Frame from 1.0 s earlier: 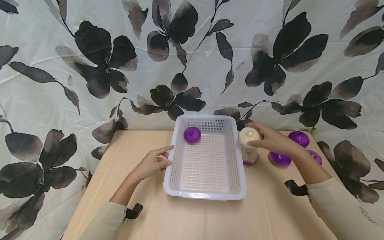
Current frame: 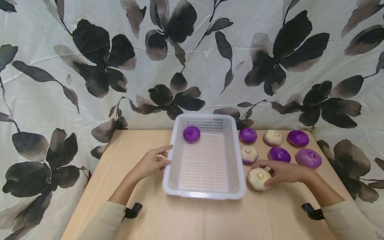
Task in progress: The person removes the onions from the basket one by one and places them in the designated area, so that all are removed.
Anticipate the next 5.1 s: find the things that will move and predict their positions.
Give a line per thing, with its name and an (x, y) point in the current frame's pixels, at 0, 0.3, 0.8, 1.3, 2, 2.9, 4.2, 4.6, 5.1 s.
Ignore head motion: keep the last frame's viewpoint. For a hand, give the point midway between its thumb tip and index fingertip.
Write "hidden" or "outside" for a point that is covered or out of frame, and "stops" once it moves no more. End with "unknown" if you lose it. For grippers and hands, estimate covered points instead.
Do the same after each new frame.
right hand: (258, 177) (256, 179) (255, 179) (256, 180) (256, 180) (261, 172) (204, 122) (194, 127) (191, 131)

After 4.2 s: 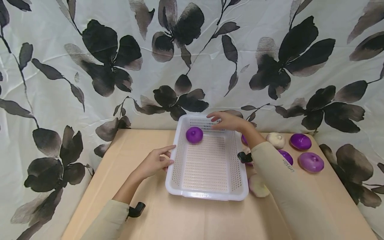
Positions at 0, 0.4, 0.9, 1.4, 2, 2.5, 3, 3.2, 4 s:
glossy purple onion: (194, 135) (194, 135) (194, 135) (194, 135) (195, 132) (198, 127) (206, 121) (210, 122) (249, 134)
right hand: (208, 123) (197, 127) (194, 132) (192, 133) (193, 131) (195, 125) (202, 120) (206, 121) (246, 132)

